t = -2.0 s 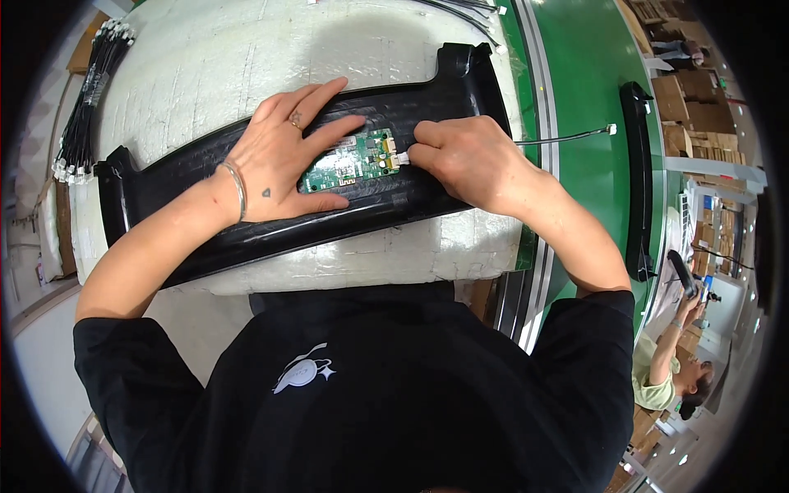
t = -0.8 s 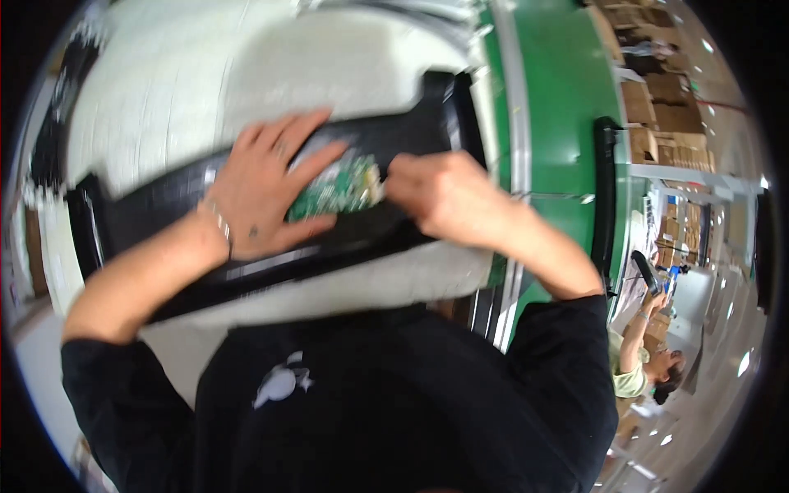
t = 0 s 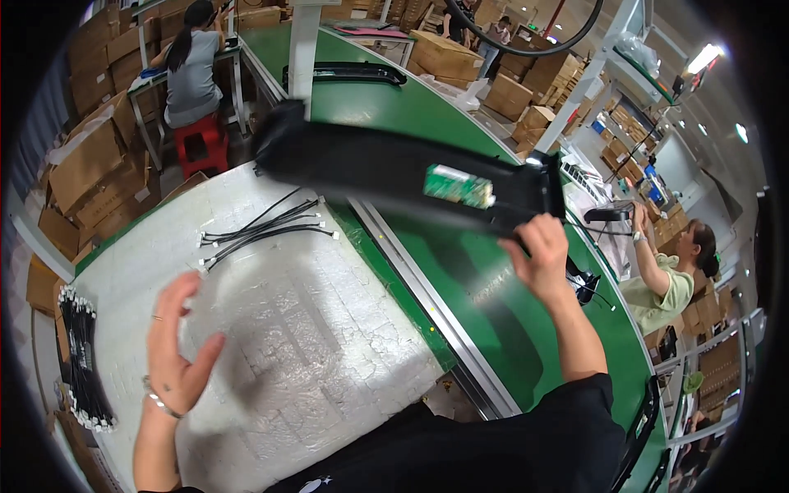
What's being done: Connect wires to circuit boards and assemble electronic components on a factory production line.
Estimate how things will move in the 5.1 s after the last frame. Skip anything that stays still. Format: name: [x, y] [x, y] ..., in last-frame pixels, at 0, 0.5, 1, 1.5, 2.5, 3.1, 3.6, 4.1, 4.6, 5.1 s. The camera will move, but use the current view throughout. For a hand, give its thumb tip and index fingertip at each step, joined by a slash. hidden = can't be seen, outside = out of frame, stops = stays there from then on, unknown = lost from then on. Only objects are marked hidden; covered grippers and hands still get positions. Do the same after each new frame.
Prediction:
black plastic housing with circuit board: [407, 175] [405, 117] [420, 137] stops
black cable with white connectors: [452, 224] [484, 154] [484, 177] stops
black cable with white connectors: [261, 217] [261, 217] [261, 217] [221, 214] [319, 270] [324, 275] [322, 276] stops
left hand: [223, 343]/[198, 284] [316, 335]/[301, 302] [326, 333]/[308, 302] [312, 318]/[302, 294] [229, 292]/[233, 286] stops
right hand: [504, 241]/[519, 238] [426, 146]/[438, 142] [311, 163]/[309, 157] [224, 219]/[227, 216] [245, 304]/[248, 296] [250, 304]/[253, 296] stops

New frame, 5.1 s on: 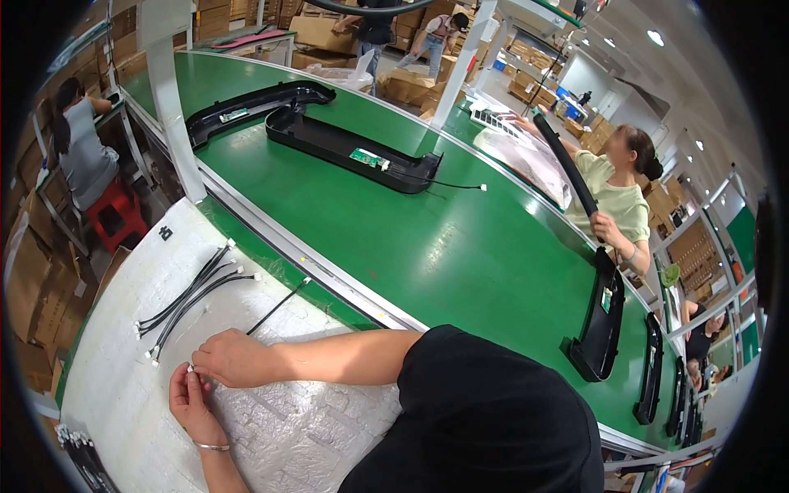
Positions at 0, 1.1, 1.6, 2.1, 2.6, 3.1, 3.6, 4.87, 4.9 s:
black plastic housing with circuit board: [253, 108] [253, 108] [253, 108] [253, 108] [253, 108] [277, 117] [301, 135] [271, 472] [271, 472]
black cable with white connectors: [259, 324] [256, 326] [256, 325] [257, 318] [268, 182] [271, 148] [380, 222] [316, 346] [318, 347]
left hand: [188, 371]/[186, 361] [184, 372]/[187, 370] [181, 371]/[187, 376] [186, 372]/[185, 366] [216, 372]/[206, 360] [225, 373]/[215, 362] [215, 362]/[222, 356] [268, 416]/[275, 415] [271, 414]/[278, 415]
right hand: [206, 374]/[208, 365] [205, 377]/[209, 370] [202, 377]/[210, 370] [206, 370]/[209, 364] [224, 171]/[231, 169] [210, 148]/[220, 141] [375, 232]/[380, 219] [288, 406]/[284, 404] [292, 405]/[289, 405]

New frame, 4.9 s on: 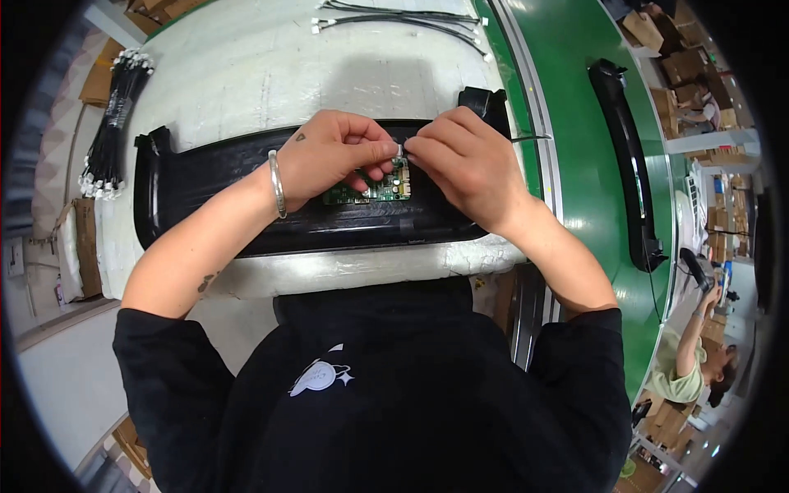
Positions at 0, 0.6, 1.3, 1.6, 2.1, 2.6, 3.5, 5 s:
black plastic housing with circuit board: [318, 197] [331, 190] [329, 181] [333, 176] [575, 60] [580, 12] [569, 7] [569, 7]
black cable with white connectors: [513, 139] [510, 155] [513, 156] [507, 167] [669, 219] [648, 77] hidden [654, 82]
left hand: [393, 146]/[392, 157] [342, 209]/[377, 136] [348, 201]/[377, 134] [343, 218]/[368, 146] [419, 126]/[455, 53] [467, 201]/[484, 164] [477, 168]/[490, 143] [320, 83]/[305, 41]
right hand: [424, 158]/[426, 152] [437, 196]/[434, 189] [431, 197]/[429, 188] [438, 266]/[442, 240] [624, 224]/[639, 230] [591, 49]/[600, 48] outside [281, 59]/[306, 36]

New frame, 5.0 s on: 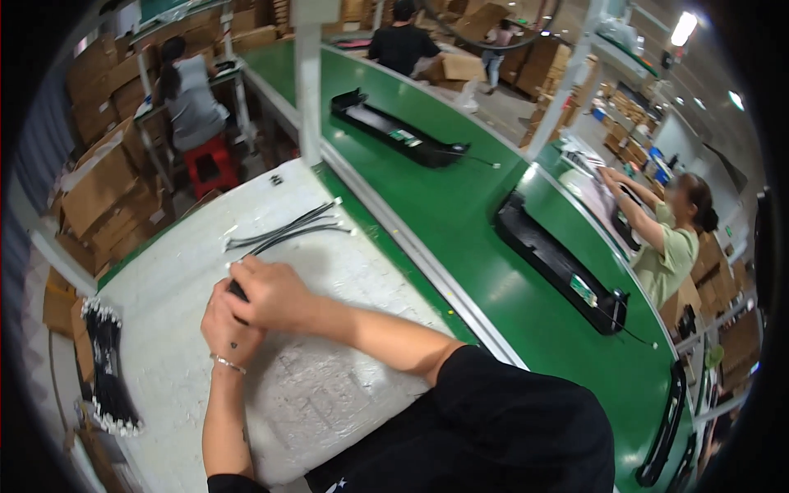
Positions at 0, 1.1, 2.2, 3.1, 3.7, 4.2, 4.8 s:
clear plastic candy jar: [239, 302] [233, 301] [193, 272] [183, 272] [176, 272] stops
round black jar lid: [239, 288] hidden [288, 285] stops
red and gold foil candy wrapper: hidden hidden [236, 256] [204, 287] [240, 281] stops
left hand: [261, 303]/[237, 276] [244, 322]/[240, 271] [175, 262]/[167, 243] [177, 291]/[179, 304] [235, 292]/[219, 282] [240, 293]/[219, 268] [241, 290]/[232, 270]
right hand: [230, 298]/[236, 273] [249, 299]/[242, 289] [244, 263]/[232, 249] [227, 273]/[239, 276] [249, 267]/[240, 261] [239, 276]/[234, 252] [250, 281]/[227, 244]

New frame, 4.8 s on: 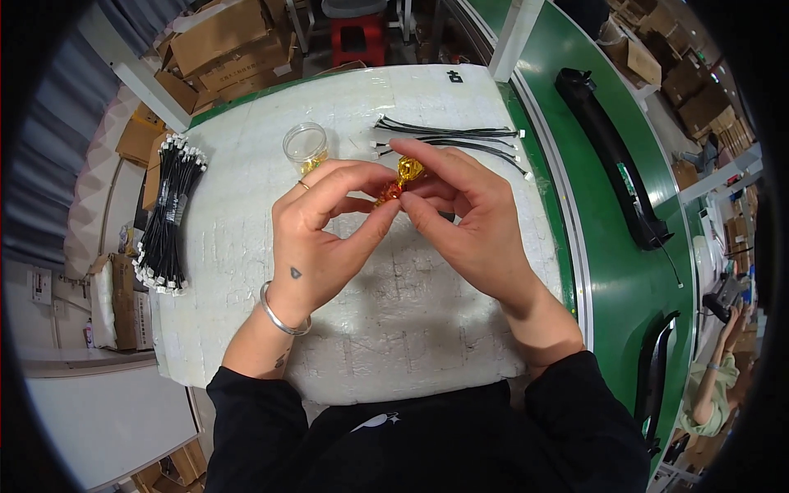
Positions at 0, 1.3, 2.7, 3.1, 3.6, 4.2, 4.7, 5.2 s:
red and gold foil candy wrapper: [396, 186] hidden [427, 200] [471, 236] [498, 250] [485, 362] [479, 388] hidden
small brown candy cube: hidden hidden [308, 201] [308, 201] [296, 189] hidden hidden hidden
left hand: [388, 202]/[389, 174] outside/[433, 450] [398, 211]/[422, 188] [290, 198]/[288, 193] [290, 188]/[313, 179] unknown
right hand: [408, 197]/[398, 140] outside/[464, 452] [472, 149]/[458, 145] [482, 227]/[482, 226] [510, 240]/[511, 239] [488, 389]/[486, 386] [486, 387]/[484, 388] [500, 386]/[501, 388]

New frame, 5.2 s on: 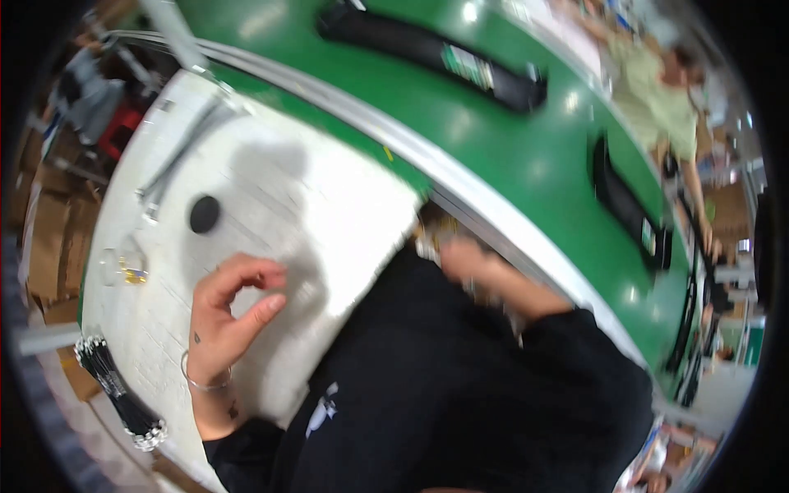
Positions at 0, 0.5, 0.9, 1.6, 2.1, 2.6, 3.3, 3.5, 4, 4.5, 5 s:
clear plastic candy jar: [125, 265] [125, 265] [147, 238] [156, 235] [160, 231] [176, 236] [147, 227] [150, 227] [160, 203] [198, 222] [154, 233]
round black jar lid: [203, 214] [203, 214] [203, 214] [203, 214] [203, 214] [203, 214] [203, 214] [203, 214] [215, 191] [155, 209] [152, 199]
left hand: [283, 297]/[280, 269] [109, 245]/[90, 245] [167, 245]/[133, 223] [171, 236]/[135, 210] [172, 232]/[138, 209] [188, 249]/[151, 220] [165, 226]/[127, 220] [170, 227]/[130, 221] [177, 210]/[141, 194] [199, 237]/[187, 190] [181, 252]/[160, 213]
right hand: [450, 266]/[454, 266] [174, 217]/[172, 214] [136, 234]/[129, 230] [161, 232]/[155, 226] [170, 227]/[168, 221] [190, 234]/[190, 231] [135, 164]/[132, 161] [129, 155]/[131, 154] [237, 210]/[218, 173] [204, 214]/[152, 200] [159, 248]/[170, 200]

